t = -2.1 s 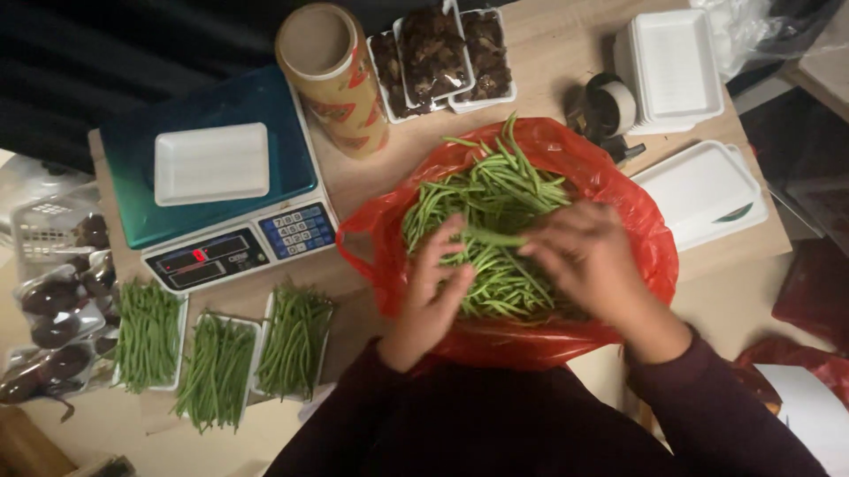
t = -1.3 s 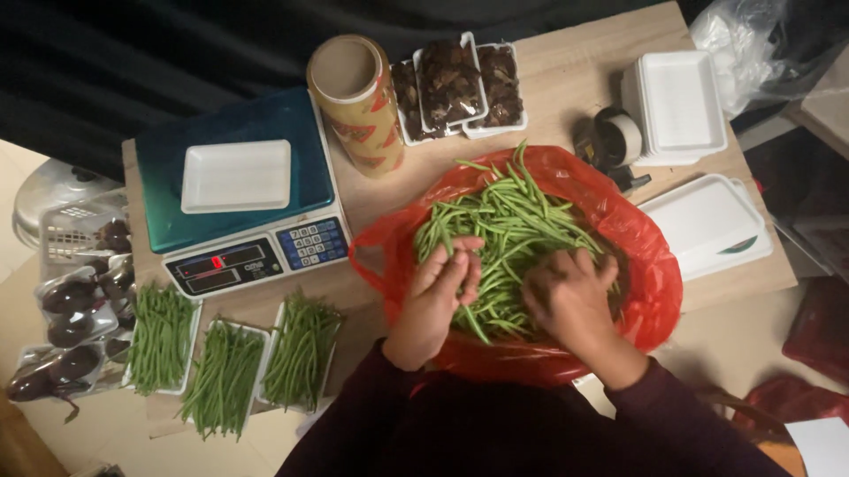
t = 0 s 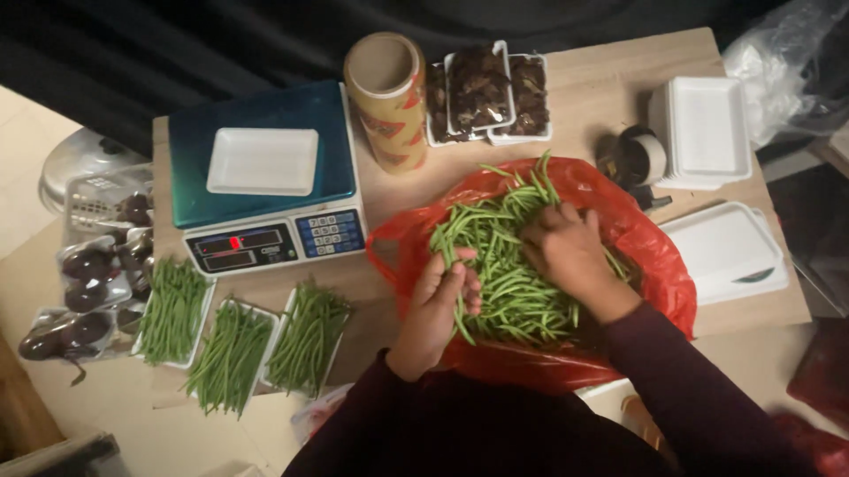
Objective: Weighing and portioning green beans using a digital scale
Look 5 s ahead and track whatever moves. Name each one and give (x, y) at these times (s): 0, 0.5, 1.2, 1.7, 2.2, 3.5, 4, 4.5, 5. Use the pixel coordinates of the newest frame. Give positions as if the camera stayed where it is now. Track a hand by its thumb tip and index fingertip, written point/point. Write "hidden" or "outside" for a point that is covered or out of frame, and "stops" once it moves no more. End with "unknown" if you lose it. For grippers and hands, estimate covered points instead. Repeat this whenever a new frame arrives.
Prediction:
bunch of green beans: (455, 281) (484, 249) (473, 275) (450, 279) (462, 267) (492, 260) (461, 275) (446, 278) (494, 263)
left hand: (458, 265)/(471, 254) (521, 261)/(508, 243) (467, 253)/(484, 263) (463, 255)/(471, 256) (474, 257)/(478, 257) (495, 255)/(497, 248) (475, 287)/(480, 274) (457, 272)/(468, 273) (514, 258)/(515, 258)
right hand: (525, 250)/(529, 239) (523, 242)/(519, 239) (516, 252)/(514, 247) (586, 258)/(586, 246) (520, 245)/(528, 226) (505, 267)/(504, 251) (484, 262)/(484, 256) (599, 213)/(598, 211) (548, 237)/(540, 227)

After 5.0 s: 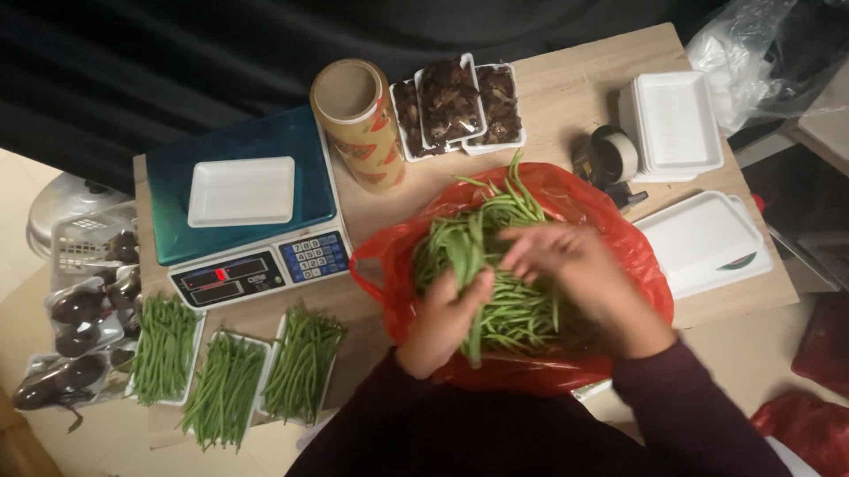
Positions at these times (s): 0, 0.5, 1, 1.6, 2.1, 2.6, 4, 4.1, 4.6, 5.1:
bunch of green beans: (468, 276) (434, 288) (454, 258) (442, 248) (463, 280) (451, 310) (396, 328) (392, 329) (407, 340) (342, 352)
left hand: (486, 270)/(488, 268) (447, 265)/(453, 280) (474, 249)/(478, 257) (451, 231)/(460, 243) (467, 263)/(486, 278) (448, 289)/(465, 284) (392, 304)/(402, 311) (390, 308)/(401, 319) (401, 317)/(417, 318) (332, 317)/(348, 330)
right hand: (516, 246)/(509, 237) (527, 258)/(525, 246) (520, 260)/(517, 259) (529, 270)/(540, 269) (505, 347)/(487, 331) (508, 326)/(492, 309) (479, 186)/(484, 170) (473, 190)/(475, 172) (502, 173)/(502, 167) (504, 255)/(497, 244)

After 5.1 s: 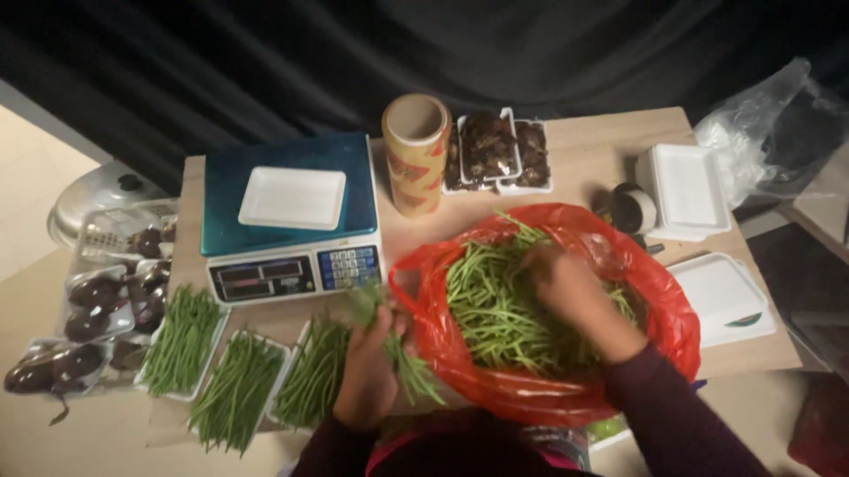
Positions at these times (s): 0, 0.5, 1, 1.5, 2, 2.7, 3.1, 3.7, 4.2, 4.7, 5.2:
bunch of green beans: (389, 339) (461, 306) (467, 314) (474, 315) (483, 313) (501, 320) (481, 319) (484, 320) (511, 314) (519, 311) (498, 325)
left hand: (385, 304)/(396, 320) (469, 285)/(477, 281) (476, 292)/(486, 282) (484, 288)/(486, 285) (490, 290)/(494, 282) (512, 307)/(518, 303) (486, 297)/(495, 299) (489, 297)/(495, 289) (518, 290)/(525, 289) (524, 289)/(530, 285) (499, 301)/(504, 291)
right hand: (539, 274)/(533, 263) (507, 212)/(507, 212) (492, 223)/(502, 215) (547, 285)/(547, 288) (584, 332)/(561, 320) (538, 271)/(535, 272) (583, 248)/(579, 239) (608, 261)/(600, 252) (593, 302)/(582, 284) (570, 334)/(551, 321) (559, 286)/(544, 288)

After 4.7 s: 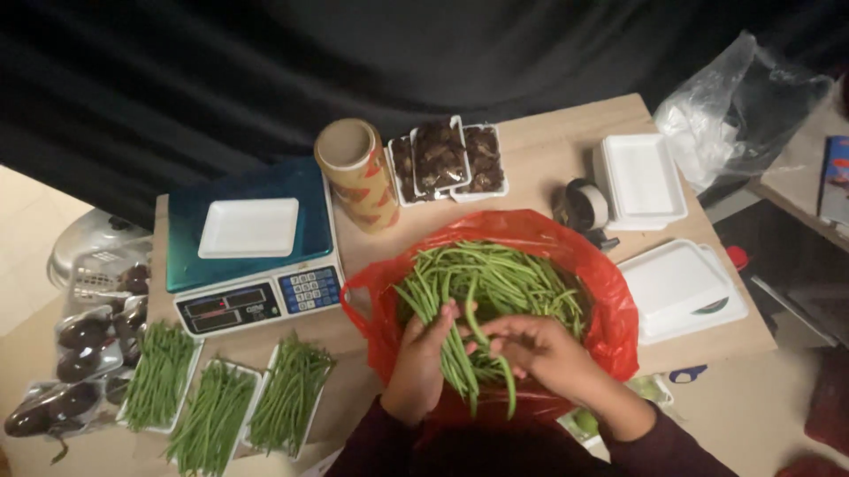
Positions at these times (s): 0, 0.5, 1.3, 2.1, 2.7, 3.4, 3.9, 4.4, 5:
bunch of green beans: (446, 331) (435, 345) (409, 352) (412, 352) (425, 351) (416, 354) (397, 342) (392, 349) (397, 343)
left hand: (448, 310)/(458, 304) (434, 322)/(443, 310) (405, 329)/(412, 318) (409, 324)/(418, 313) (420, 326)/(430, 315) (411, 325)/(420, 318) (388, 312)/(396, 306) (383, 323)/(392, 313) (391, 322)/(400, 308)
right hand: (498, 350)/(478, 339) (500, 300)/(486, 302) (509, 265)/(502, 253) (548, 267)/(543, 263) (535, 261)/(545, 258) (536, 283)/(542, 271) (475, 353)/(463, 320) (548, 246)/(547, 222) (502, 289)/(499, 281)

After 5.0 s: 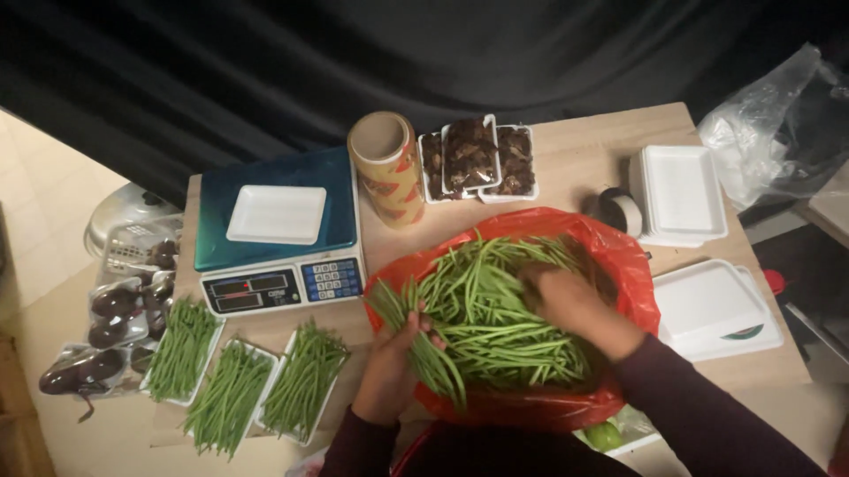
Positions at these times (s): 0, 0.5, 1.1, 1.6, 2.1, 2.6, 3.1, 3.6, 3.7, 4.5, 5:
bunch of green beans: (419, 341) (430, 340) (424, 344) (432, 325) (453, 325) (433, 342) (438, 346) (460, 339) (462, 337) (480, 301) (487, 309)
left hand: (415, 319)/(424, 306) (423, 314)/(436, 303) (426, 318)/(430, 311) (434, 302)/(441, 296) (462, 312)/(468, 293) (435, 318)/(440, 313) (438, 321)/(446, 316) (468, 317)/(472, 315) (474, 315)/(478, 310) (490, 268)/(489, 259) (501, 286)/(501, 280)
right hand: (527, 295)/(525, 286) (529, 258)/(517, 249) (472, 267)/(465, 256) (482, 287)/(484, 282) (470, 332)/(468, 330) (521, 265)/(511, 252) (528, 300)/(529, 293) (557, 262)/(552, 257) (553, 260)/(546, 255) (497, 279)/(500, 271) (488, 270)/(494, 276)

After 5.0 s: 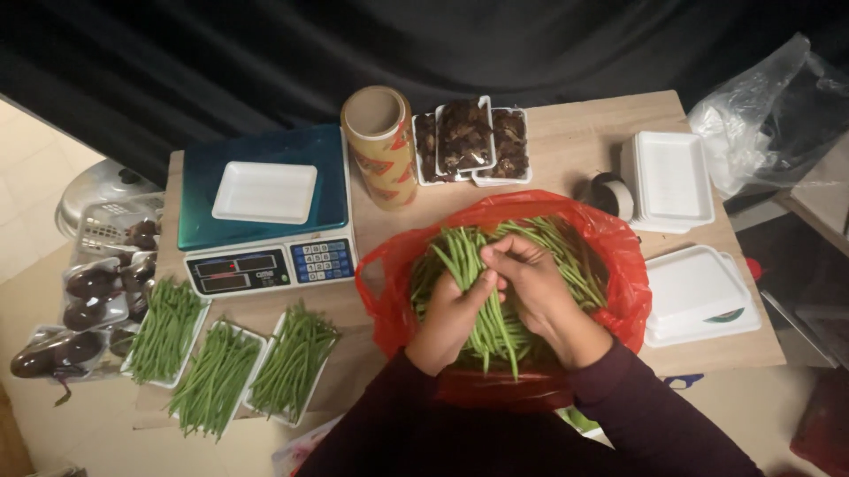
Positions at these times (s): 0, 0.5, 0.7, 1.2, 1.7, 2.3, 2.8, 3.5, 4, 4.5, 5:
bunch of green beans: (480, 291) (411, 300) (415, 301) (419, 310) (471, 308) (462, 288) (475, 303) (451, 331) (437, 337) (439, 333) (355, 315)
left hand: (495, 269)/(495, 263) (403, 254)/(414, 256) (413, 261)/(415, 258) (423, 277)/(428, 273) (487, 281)/(488, 283) (475, 266)/(481, 264) (479, 284)/(496, 271) (440, 306)/(451, 295) (428, 302)/(433, 305) (433, 296)/(435, 300) (349, 277)/(367, 290)
right hand: (482, 252)/(488, 258) (569, 243)/(564, 231) (553, 261)/(548, 249) (532, 246)/(530, 245) (542, 281)/(534, 271) (537, 320)/(529, 312) (508, 313)/(500, 296) (497, 276)/(483, 273) (535, 232)/(540, 234) (561, 261)/(545, 238) (486, 313)/(477, 282)

